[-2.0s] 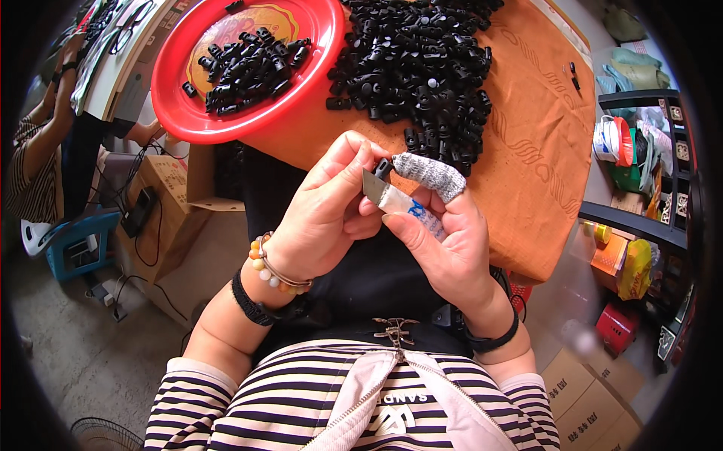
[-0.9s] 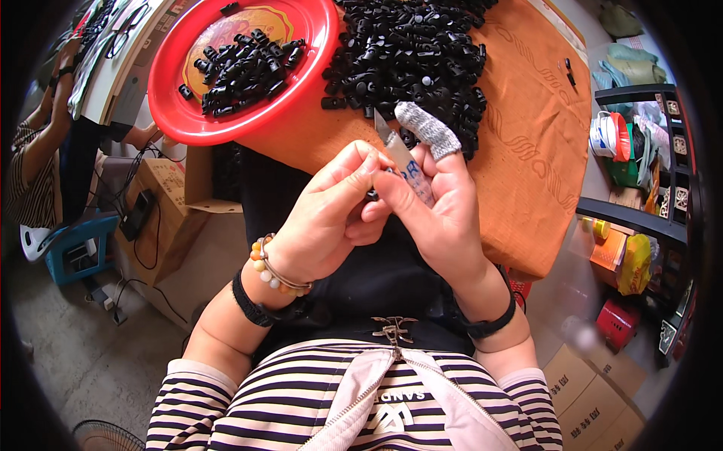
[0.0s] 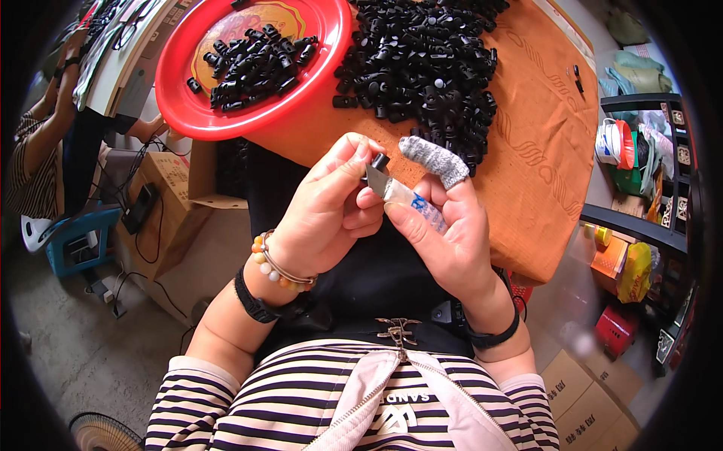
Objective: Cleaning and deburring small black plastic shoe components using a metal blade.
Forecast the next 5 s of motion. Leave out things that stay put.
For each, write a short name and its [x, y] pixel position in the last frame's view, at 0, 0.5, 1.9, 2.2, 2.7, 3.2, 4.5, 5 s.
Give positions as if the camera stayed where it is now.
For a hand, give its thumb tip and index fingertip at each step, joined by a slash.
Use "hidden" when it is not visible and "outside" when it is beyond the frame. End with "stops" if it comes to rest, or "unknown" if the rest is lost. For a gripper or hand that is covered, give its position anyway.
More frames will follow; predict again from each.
metal blade with tape-wrapped handle: [404, 197] [402, 198] [437, 146] [495, 167] [485, 166] [454, 191] [418, 206] [420, 203]
small black plastic shoe component: hidden hidden hidden hidden hidden [429, 194] [396, 169] [396, 170]
left hand: [364, 150]/[378, 149] [368, 156]/[378, 154] [347, 135]/[368, 144] [207, 82]/[238, 46] [342, 133]/[363, 121] [419, 182]/[429, 189] [379, 151]/[396, 161] [378, 149]/[397, 154]
right hand: [398, 207]/[412, 151] [395, 208]/[404, 165] [419, 158]/[446, 115] [474, 169]/[497, 152] [471, 172]/[496, 144] [433, 211]/[455, 143] [411, 219]/[413, 173] [415, 217]/[416, 173]

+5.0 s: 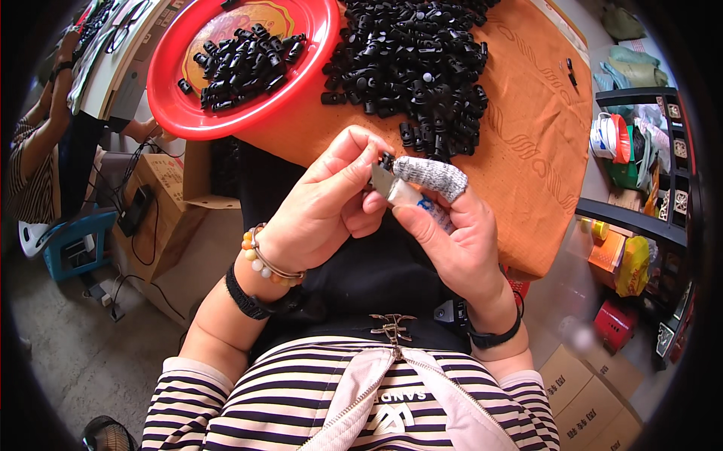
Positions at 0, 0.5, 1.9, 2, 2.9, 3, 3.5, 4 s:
metal blade with tape-wrapped handle: [409, 197] [428, 159] [412, 191] [409, 195] [401, 199] stops
small black plastic shoe component: [384, 165] [390, 188] [375, 173] [377, 169] [381, 165] [380, 166] stops
left hand: [366, 145]/[385, 149] [380, 158]/[397, 166] [367, 155]/[387, 152] [368, 155]/[384, 152] [367, 150]/[385, 158] [367, 152]/[383, 158] [365, 154]/[377, 160] [361, 159]/[377, 158]
right hand: [405, 212]/[405, 168] [405, 176]/[415, 123] [405, 205]/[408, 164] [402, 212]/[410, 165] [395, 213]/[399, 167] [397, 214]/[398, 170] unknown

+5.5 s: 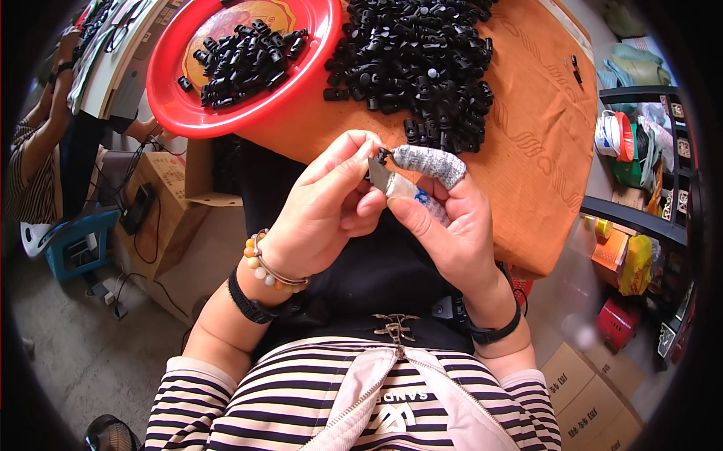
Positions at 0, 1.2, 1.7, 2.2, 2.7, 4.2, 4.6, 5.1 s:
metal blade with tape-wrapped handle: [404, 189] [410, 182] [417, 144] [411, 171] [399, 195] [399, 189] [412, 180] [405, 154]
small black plastic shoe component: [380, 159] [376, 170] [388, 178] [381, 171] [378, 161] [376, 158] [373, 165] [381, 184]
left hand: [362, 148]/[381, 156] [364, 154]/[383, 149] [378, 160]/[399, 150] [370, 154]/[386, 156] [362, 148]/[375, 150] [360, 144]/[375, 148] [358, 146]/[376, 152] [363, 164]/[382, 164]
right hand: [401, 203]/[402, 157] [411, 198]/[400, 163] [399, 160]/[409, 112] [410, 185]/[411, 135] [393, 208]/[394, 167] [397, 204]/[392, 164] [412, 194]/[401, 159] [393, 166]/[398, 116]

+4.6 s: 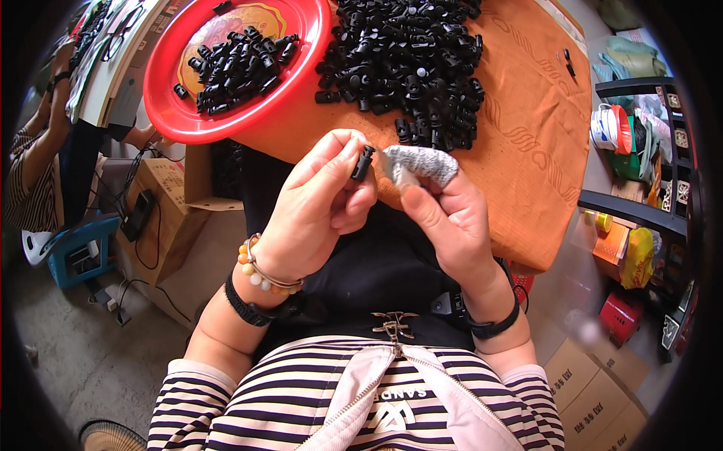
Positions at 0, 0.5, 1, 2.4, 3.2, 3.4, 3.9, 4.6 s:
metal blade with tape-wrapped handle: [403, 178] [396, 152] [480, 156] [426, 182] [403, 197] [404, 196] [409, 189] [424, 142]
small black plastic shoe component: [363, 163] [363, 183] [230, 72] [193, 37] stops
small black plastic shoe component: hidden hidden hidden [384, 165] [383, 168] [384, 168] [374, 185] [384, 183]
left hand: [350, 146]/[367, 152] [355, 163]/[373, 163] [202, 86]/[229, 57] [375, 150]/[396, 149] [370, 155]/[380, 152] [368, 157]/[378, 153] [367, 160]/[379, 155] [373, 162]/[387, 163]
right hand: [403, 192]/[392, 157] [384, 165]/[389, 115] [458, 166]/[479, 134] [424, 199]/[432, 140] [401, 212]/[404, 163] [402, 211]/[401, 164] [407, 205]/[404, 165] [409, 162]/[409, 124]

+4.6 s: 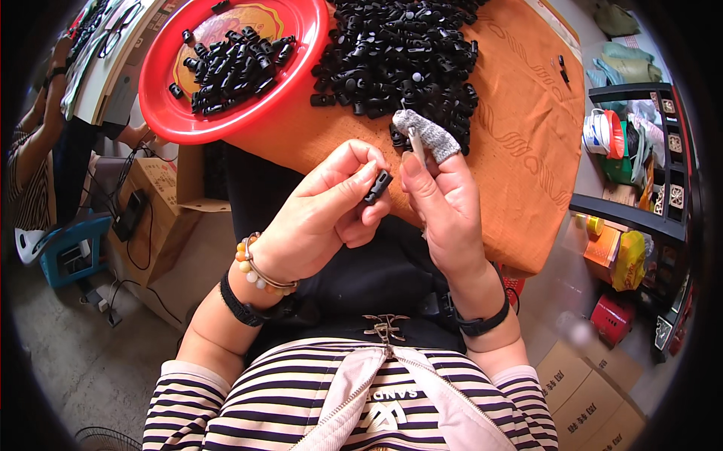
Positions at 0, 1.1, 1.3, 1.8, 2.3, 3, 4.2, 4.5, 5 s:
metal blade with tape-wrapped handle: [417, 147] [411, 153] [411, 155] [422, 152] [437, 146] [436, 172] [426, 179] [411, 179] [395, 191]
small black plastic shoe component: [377, 187] [386, 178] [384, 176] [389, 179] [364, 159] hidden hidden hidden hidden
small black plastic shoe component: hidden hidden hidden hidden hidden [416, 174] [368, 165] [368, 164] [376, 160]
left hand: [366, 166]/[381, 167] [379, 195]/[391, 156] [376, 193]/[387, 154] [387, 204]/[389, 157] [353, 170]/[362, 139] [350, 158]/[362, 142] [359, 162]/[370, 149] [351, 156]/[378, 143] [351, 154]/[371, 149]
right hand: [402, 166]/[402, 129] [406, 173]/[404, 134] [404, 174]/[401, 136] [417, 171]/[412, 137] [423, 161]/[433, 123] [419, 184]/[443, 139] [406, 199]/[427, 138] [407, 201]/[411, 143] [390, 206]/[398, 149]

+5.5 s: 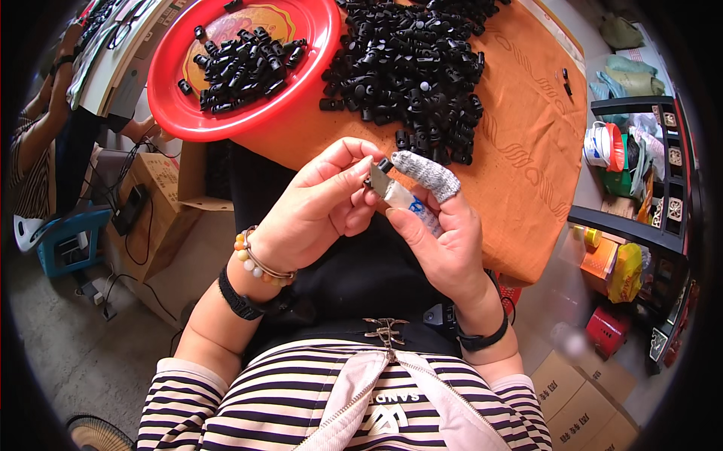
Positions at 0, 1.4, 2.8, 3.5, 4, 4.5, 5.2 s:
metal blade with tape-wrapped handle: [402, 197] [390, 201] [388, 201] [387, 204] [394, 199] [387, 206] [407, 169]
small black plastic shoe component: [382, 168] [372, 171] [374, 172] [372, 176] [369, 178] [371, 175] [367, 183]
right hand: [395, 214]/[402, 163] [385, 214]/[390, 162] [383, 218]/[391, 163] [386, 220]/[388, 170] [392, 217]/[395, 165] [385, 223]/[387, 170] [410, 188]/[410, 137]

